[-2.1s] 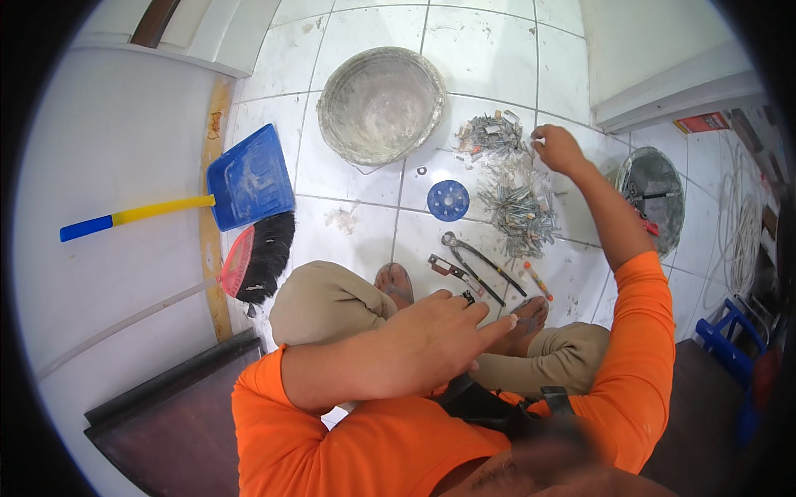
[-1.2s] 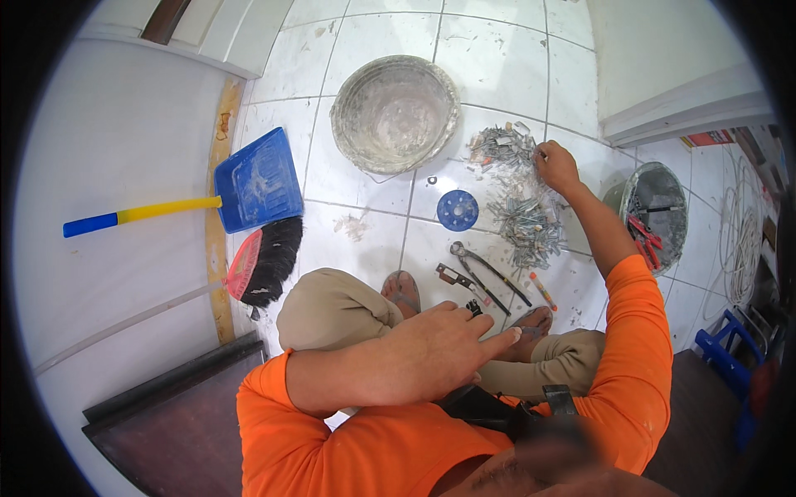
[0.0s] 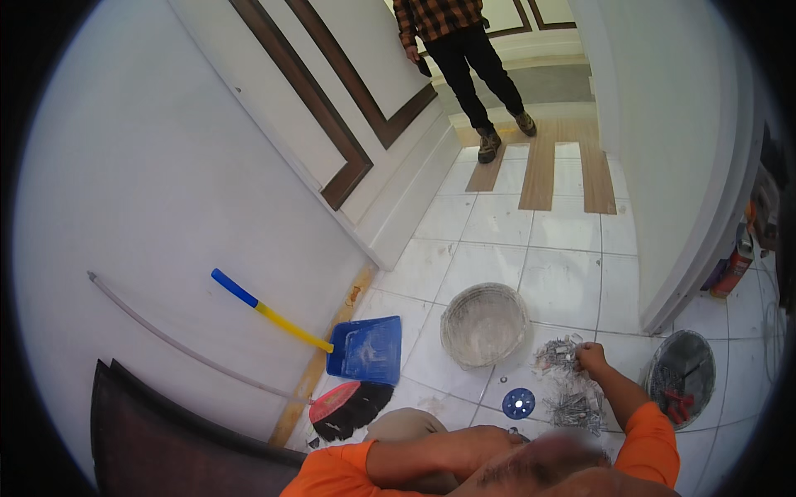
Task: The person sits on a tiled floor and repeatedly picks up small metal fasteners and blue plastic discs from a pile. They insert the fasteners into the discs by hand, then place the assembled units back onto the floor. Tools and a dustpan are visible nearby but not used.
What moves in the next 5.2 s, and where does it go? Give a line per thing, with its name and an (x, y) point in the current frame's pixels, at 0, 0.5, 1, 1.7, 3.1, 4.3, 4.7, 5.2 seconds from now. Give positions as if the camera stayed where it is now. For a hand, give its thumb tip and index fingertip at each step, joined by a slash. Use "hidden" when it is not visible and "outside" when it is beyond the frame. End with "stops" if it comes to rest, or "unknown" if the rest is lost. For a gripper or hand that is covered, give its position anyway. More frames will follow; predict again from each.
left hand: (506, 475)/(538, 448) (503, 478)/(538, 452) (499, 478)/(539, 450) (504, 486)/(541, 457) (496, 492)/(538, 462) stops
right hand: (577, 352)/(577, 351) (589, 335)/(583, 336) (587, 340)/(581, 338) (573, 363)/(567, 368) (618, 293)/(610, 291) (573, 371)/(574, 373) (582, 353)/(583, 361) (567, 365)/(574, 368)

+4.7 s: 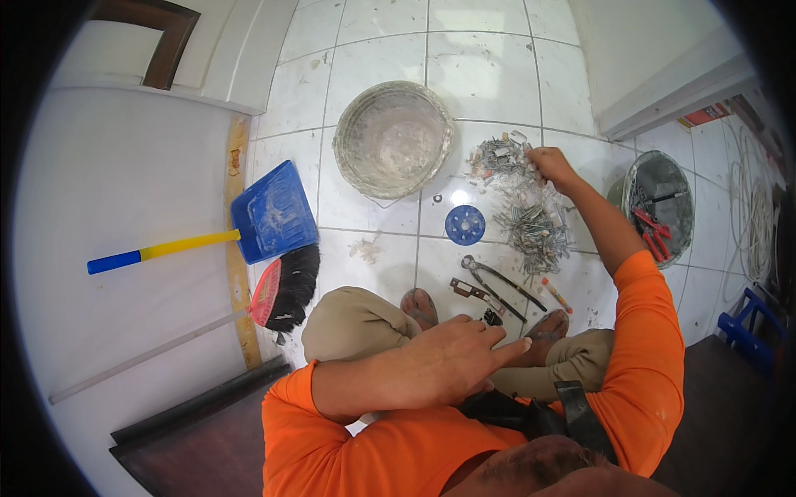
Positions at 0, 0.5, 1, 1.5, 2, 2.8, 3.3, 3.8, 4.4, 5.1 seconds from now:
small dark metal screw: hidden hidden (516, 153) (513, 140) (569, 135) hidden hidden hidden hidden hidden
left hand: (484, 386)/(519, 342) (481, 386)/(520, 339) (479, 384)/(521, 338) (479, 386)/(517, 337) (479, 381)/(514, 333) (487, 380)/(523, 334) (477, 384)/(516, 336) (483, 380)/(522, 328) (483, 362)/(521, 310) (444, 96)/(469, 111)
right hand: (525, 155)/(528, 164) (508, 168)/(516, 171) (507, 152)/(501, 155) (506, 144)/(504, 139) (577, 125)/(561, 119) (600, 133)/(593, 126) (515, 148)/(516, 142) (523, 143)/(523, 146) (499, 159)/(509, 157) (490, 125)/(481, 125)

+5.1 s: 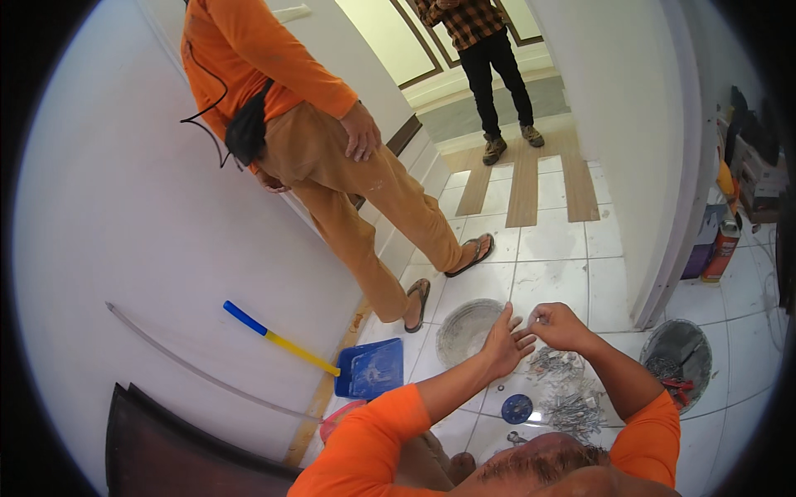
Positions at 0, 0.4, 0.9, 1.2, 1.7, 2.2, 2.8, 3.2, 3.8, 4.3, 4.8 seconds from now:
small metal fastener with pale fitting: (539, 321) (554, 321) (557, 307) (559, 296) (561, 299) (563, 303) (566, 306) (563, 302) (572, 305) (571, 303) (557, 294)
left hand: (510, 306)/(528, 318) (546, 301)/(560, 300) (557, 297)/(565, 309) (552, 290)/(558, 306) (552, 291)/(564, 304) (556, 295)/(565, 311) (555, 295)/(566, 313) (558, 295)/(565, 311) (568, 303)/(572, 313) (562, 296)/(574, 308) (545, 287)/(556, 298)
right hand: (535, 324)/(531, 325) (558, 326)/(552, 321) (567, 312)/(550, 282) (566, 300)/(565, 296) (569, 301)/(565, 297) (571, 304)/(570, 302) (571, 304)/(568, 306) (568, 306)/(568, 307) (576, 312)/(579, 310) (579, 298)/(572, 304) (587, 319)/(583, 325)

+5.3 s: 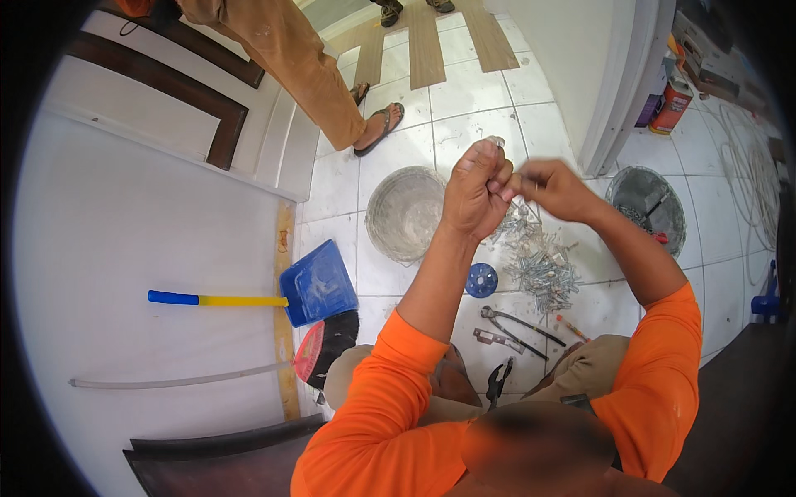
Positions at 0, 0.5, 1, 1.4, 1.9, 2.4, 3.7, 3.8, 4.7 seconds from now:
small metal fastener with pale fitting: (499, 143) (516, 156) (519, 166) (526, 161) (530, 148) (540, 155) (526, 148) stops
left hand: (480, 139)/(497, 149) (499, 151)/(514, 157) (506, 157)/(517, 158) (516, 158)/(521, 167) (514, 147)/(518, 153) (529, 153)/(531, 156) (510, 134)/(520, 148) (514, 137)/(524, 151) (523, 143)/(524, 156)
right hand: (515, 197)/(519, 196) (520, 161)/(522, 167) (531, 171)/(530, 170) (537, 172)/(538, 165) (539, 158)/(534, 150) (545, 158)/(544, 157) (541, 166)/(538, 152) (540, 164)/(538, 152) (542, 153)/(541, 151)

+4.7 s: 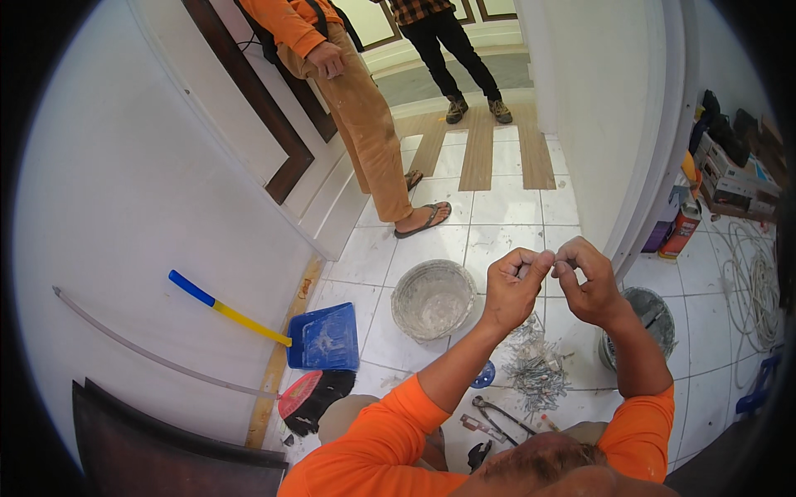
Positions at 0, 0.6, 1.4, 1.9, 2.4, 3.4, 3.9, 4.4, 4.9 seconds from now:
small metal fastener with pale fitting: (553, 261) (534, 244) (546, 257) (534, 250) (524, 248) (544, 260) (541, 261) (537, 259) hidden
thin silver screw: hidden hidden hidden hidden (521, 278) hidden hidden (530, 284) (535, 291)
left hand: (548, 255)/(546, 266) (521, 237)/(531, 250) (532, 248)/(545, 256) (522, 244)/(535, 250) (512, 239)/(525, 246) (534, 253)/(544, 265) (531, 252)/(537, 266) (526, 251)/(537, 260) (515, 251)/(552, 257)
right hand: (560, 265)/(560, 263) (558, 255)/(554, 252) (552, 262)/(550, 263) (556, 259)/(553, 269) (551, 266)/(548, 254) (552, 266)/(555, 262) (555, 273)/(557, 271) (561, 265)/(556, 252) (552, 287)/(549, 284)

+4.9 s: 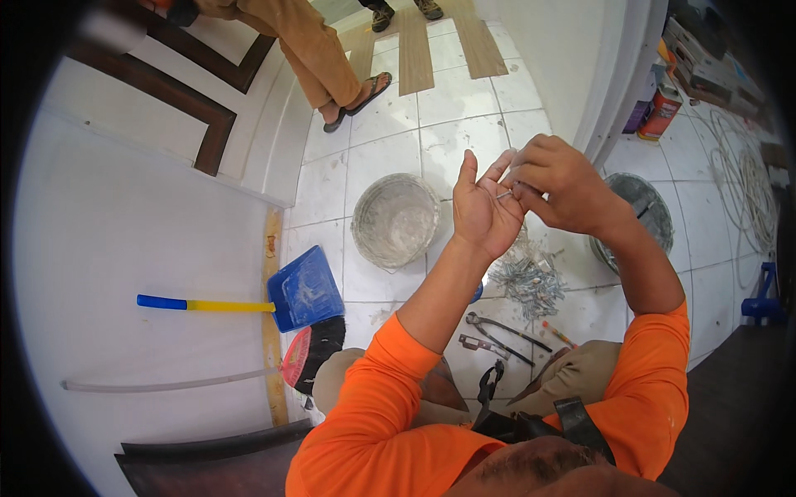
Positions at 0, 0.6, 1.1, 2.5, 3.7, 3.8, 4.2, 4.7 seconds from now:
nail with white plastic clip: hidden hidden hidden (521, 213) (464, 244) (466, 245) (468, 250) (470, 254)
left hand: (468, 151)/(517, 151) (480, 126)/(492, 137) (513, 382)/(528, 351) (482, 273)/(483, 268) (460, 252)/(458, 241) (459, 254)/(457, 244) (463, 256)/(461, 248) (465, 264)/(462, 261)
right hand: (524, 189)/(519, 186) (609, 164)/(611, 159) (551, 195)/(548, 192) (524, 212)/(522, 212) (472, 244)/(466, 250) (472, 247)/(467, 249) (478, 255)/(473, 248) (481, 252)/(475, 247)

